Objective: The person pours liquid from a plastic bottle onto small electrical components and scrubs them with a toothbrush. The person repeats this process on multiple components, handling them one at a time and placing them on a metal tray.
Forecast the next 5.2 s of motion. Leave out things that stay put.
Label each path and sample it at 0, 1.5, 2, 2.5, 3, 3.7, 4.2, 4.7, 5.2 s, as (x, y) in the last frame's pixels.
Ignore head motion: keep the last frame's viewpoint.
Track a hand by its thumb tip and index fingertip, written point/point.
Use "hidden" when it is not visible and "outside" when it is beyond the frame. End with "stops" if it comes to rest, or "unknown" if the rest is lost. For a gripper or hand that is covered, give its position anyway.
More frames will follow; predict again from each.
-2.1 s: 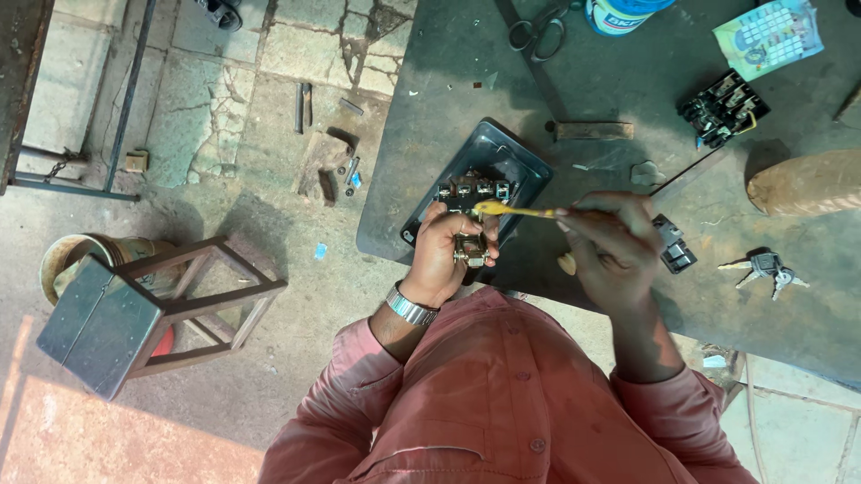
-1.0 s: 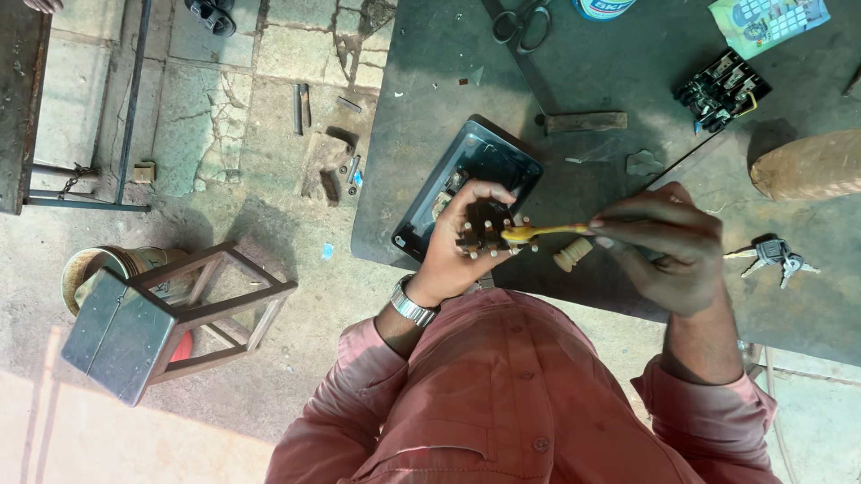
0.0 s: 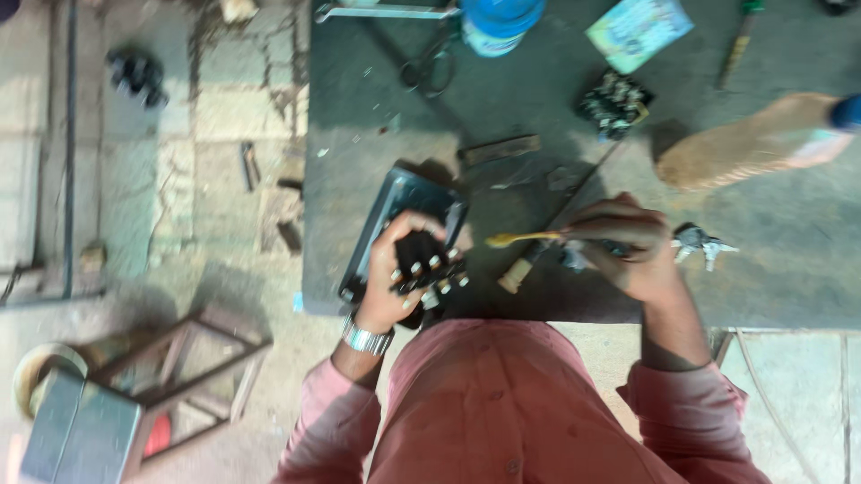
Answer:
yellow and pink toothbrush: (545, 235) (507, 244) (481, 238) (498, 222) (518, 220) (481, 240) (451, 239) (406, 245) (417, 256)
brass-framed contact assembly with black terminal bar: (426, 263) (418, 249) (436, 258) (436, 260) (443, 261) (438, 235) (401, 221) (375, 216) (379, 216)
left hand: (433, 269)/(435, 235) (431, 254)/(440, 211) (436, 255)/(461, 222) (440, 265)/(466, 245) (447, 268)/(467, 226) (413, 225)/(428, 194) (361, 208)/(401, 195) (336, 201)/(374, 188) (338, 196)/(370, 181)
right hand: (568, 244)/(564, 233) (531, 252)/(531, 243) (513, 234)/(515, 231) (514, 219)/(514, 217) (535, 218)/(536, 211) (508, 255)/(502, 244) (483, 256)/(458, 236) (439, 272)/(410, 245) (447, 281)/(424, 252)

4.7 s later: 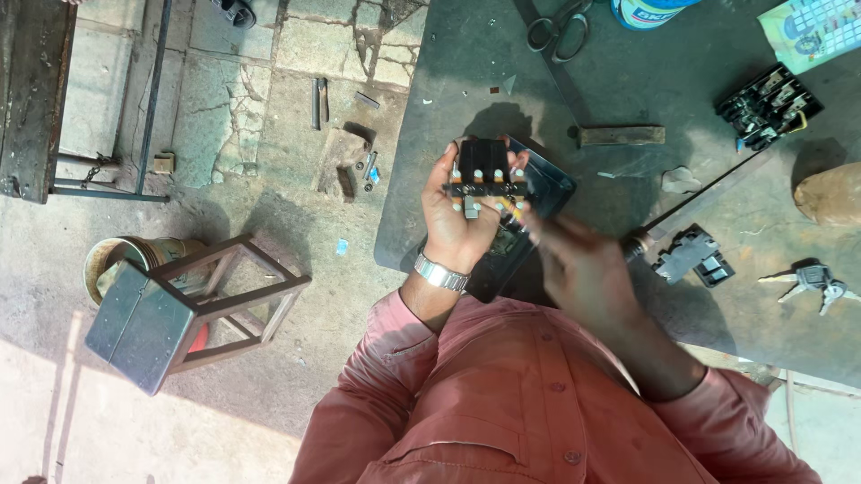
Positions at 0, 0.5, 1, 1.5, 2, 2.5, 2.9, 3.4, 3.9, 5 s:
yellow and pink toothbrush: (517, 214) (518, 227) (524, 224) (569, 225) (521, 224) (548, 240) (543, 233) (568, 228) (568, 241) (566, 221)
brass-framed contact assembly with black terminal bar: (486, 176) (488, 179) (500, 161) (525, 185) (524, 185) (529, 186) (536, 190) (523, 202) (525, 217) (510, 216)
left hand: (448, 152)/(493, 146) (451, 148)/(489, 139) (466, 137)/(505, 110) (483, 144)/(520, 155) (491, 173)/(523, 148) (498, 167)/(514, 147) (508, 165)/(527, 152) (549, 259)/(481, 131) (567, 260)/(486, 158) (510, 273)/(462, 153)
right hand: (544, 249)/(523, 214) (544, 260)/(529, 225) (545, 255)/(537, 211) (592, 265)/(585, 230) (564, 263)/(545, 230) (579, 272)/(556, 239) (575, 269)/(557, 236) (604, 278)/(590, 244) (601, 273)/(584, 246) (590, 263)/(584, 235)

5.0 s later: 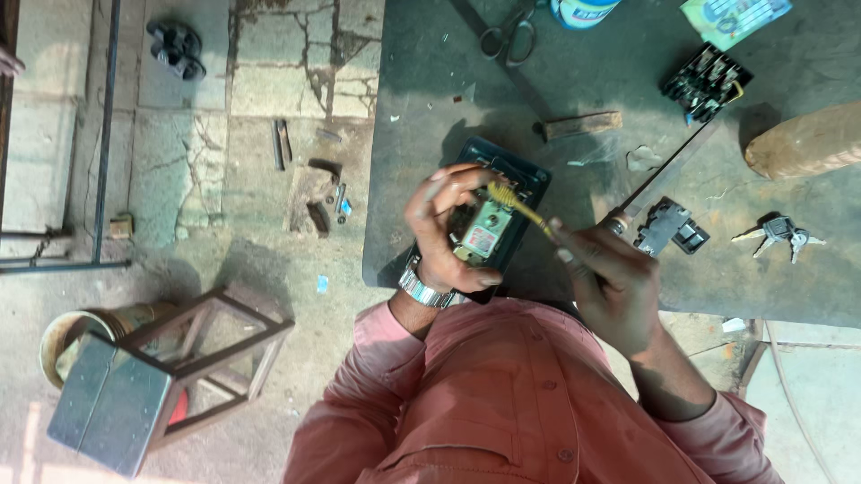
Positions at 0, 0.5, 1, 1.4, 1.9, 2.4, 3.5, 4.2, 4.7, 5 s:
yellow and pink toothbrush: (541, 223) (526, 237) (513, 231) (471, 245) (576, 206) (781, 218) (733, 178) (577, 302) stops
brass-framed contact assembly with black terminal bar: (488, 225) (442, 205) (448, 203) (458, 205) (483, 196) (610, 93) (588, 74) stops
black relay block with yellow wire: (705, 83) (705, 83) (705, 83) (705, 83) (705, 83) (705, 83) (698, 105) (701, 148) (472, 225) (446, 236)
plastic bottle with blue cap: (810, 144) (810, 144) (810, 144) (810, 144) (810, 144) (810, 144) (810, 144) (780, 132) (654, 143) (585, 158)
left hand: (498, 279)/(434, 171) (379, 194)/(413, 151) (391, 181)/(425, 163) (417, 184)/(433, 170) (475, 177)/(461, 149) (607, 109)/(628, 67) (686, 138)/(705, 53) (663, 163)/(633, 89) (414, 197)/(479, 172) (398, 227)/(433, 187)
right hand: (569, 259)/(560, 233) (562, 254)/(549, 230) (551, 252)/(535, 235) (504, 274)/(489, 244) (582, 249)/(571, 226) (691, 276)/(696, 253) (689, 234)/(696, 199) (750, 161)/(854, 96) (626, 167)/(618, 121) (571, 183)/(516, 163)

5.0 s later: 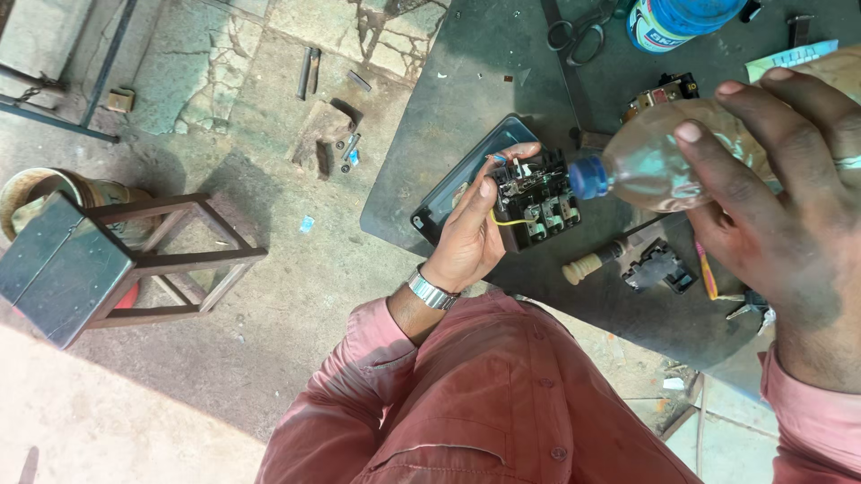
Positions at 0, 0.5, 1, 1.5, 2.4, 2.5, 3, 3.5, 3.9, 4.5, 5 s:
black relay block with yellow wire: (534, 199) (542, 208) (548, 208) (560, 212) (563, 210) (563, 210) (569, 215) (550, 205) (549, 210) (543, 202) (542, 202)
plastic bottle with blue cap: (720, 151) (705, 127) (708, 126) (717, 134) (717, 133) (717, 133) (723, 132) (762, 141) (772, 148) (785, 173) (784, 177)
left hand: (484, 176)/(526, 147) (484, 178)/(533, 152) (491, 175)/(546, 154) (506, 174)/(557, 154) (513, 173)/(561, 153) (514, 174)/(561, 153) (519, 179)/(561, 155) (492, 175)/(550, 153) (494, 181)/(552, 154) (488, 178)/(537, 145) (485, 177)/(539, 144)
right hand: (699, 172)/(682, 127) (672, 168)/(604, 126) (667, 175)/(599, 134) (695, 171)/(610, 128) (685, 171)/(605, 131) (688, 170)/(606, 129) (682, 168)/(606, 130) (724, 163)/(672, 127) (744, 176)/(684, 125) (743, 202)/(697, 163) (758, 207)/(695, 164)

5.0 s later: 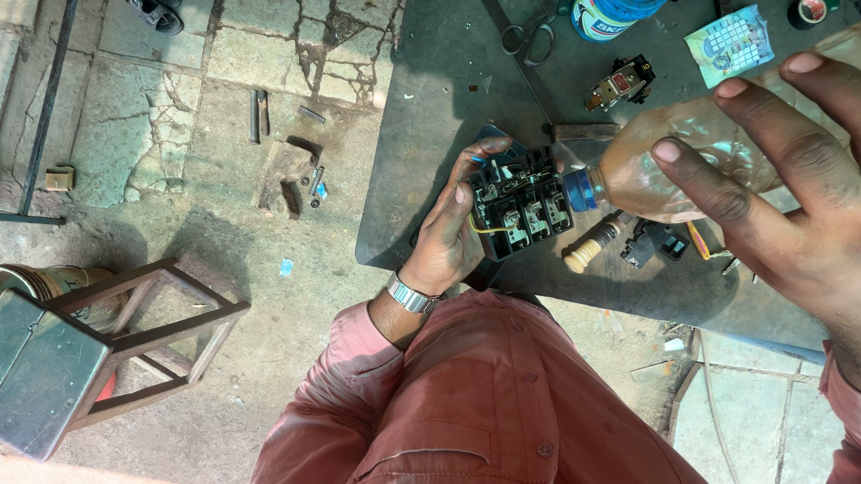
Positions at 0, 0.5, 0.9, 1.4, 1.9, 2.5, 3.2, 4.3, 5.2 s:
plastic bottle with blue cap: (737, 145) (720, 154) (722, 154) (714, 156) (705, 154) (700, 160) (703, 165) (721, 156) (740, 160)
right hand: (720, 177)/(659, 145) (688, 196)/(635, 161) (692, 197)/(635, 157) (679, 188)/(632, 162) (660, 194)/(606, 168) (653, 202)/(600, 169) (662, 205)/(602, 172) (687, 189)/(627, 153) (718, 189)/(659, 154)

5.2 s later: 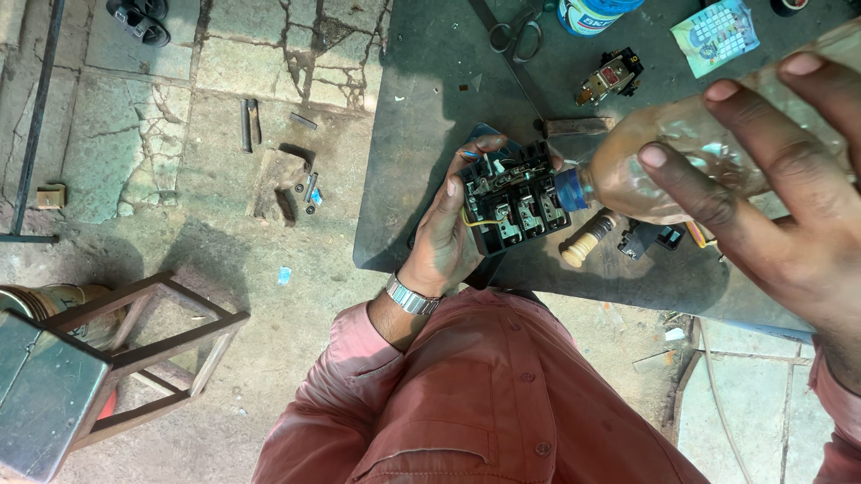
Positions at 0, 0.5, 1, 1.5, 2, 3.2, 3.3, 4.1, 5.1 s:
black relay block with yellow wire: (513, 198) (513, 197) (516, 199) (521, 200) (509, 179) (522, 191) (522, 190) (522, 188) (535, 201)
plastic bottle with blue cap: (729, 148) (734, 151) (735, 150) (741, 144) (707, 152) (725, 157) (724, 157) (727, 159) (743, 148)
left hand: (452, 177)/(505, 139) (451, 178)/(506, 137) (451, 182)/(506, 141) (519, 218)/(505, 143) (537, 237)/(502, 133) (546, 245)/(510, 144) (546, 243)/(510, 143) (547, 244)/(509, 144) (551, 264)/(524, 160)
right hand: (709, 178)/(649, 145) (707, 193)/(652, 151) (703, 190)/(649, 145) (720, 174)/(674, 150) (678, 184)/(615, 162) (698, 185)/(640, 164) (698, 184)/(637, 164) (692, 192)/(647, 172) (728, 192)/(669, 161)

